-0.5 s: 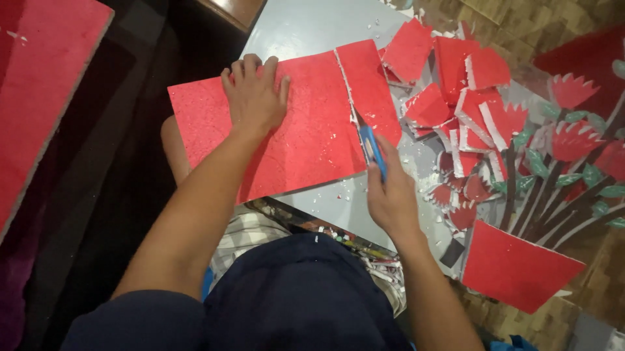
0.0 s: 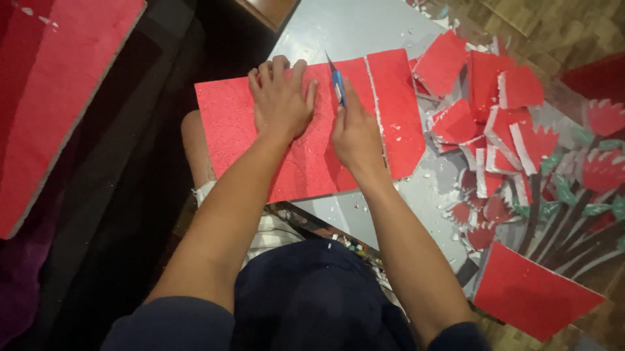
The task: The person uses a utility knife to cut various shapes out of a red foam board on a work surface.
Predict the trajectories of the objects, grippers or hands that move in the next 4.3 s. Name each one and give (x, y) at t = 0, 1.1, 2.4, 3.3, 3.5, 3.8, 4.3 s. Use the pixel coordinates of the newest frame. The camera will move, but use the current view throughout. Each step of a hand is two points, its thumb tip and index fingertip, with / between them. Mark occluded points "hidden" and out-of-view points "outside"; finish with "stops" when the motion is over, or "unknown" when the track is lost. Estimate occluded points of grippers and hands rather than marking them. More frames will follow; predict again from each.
blue utility knife: (338, 85) (337, 116) (357, 214) (333, 91) (333, 90) (331, 87) (352, 182)
right hand: (343, 110)/(345, 81) (348, 137)/(343, 111) (363, 251)/(366, 214) (339, 115)/(342, 83) (338, 114)/(341, 84) (339, 115)/(338, 83) (359, 217)/(358, 180)

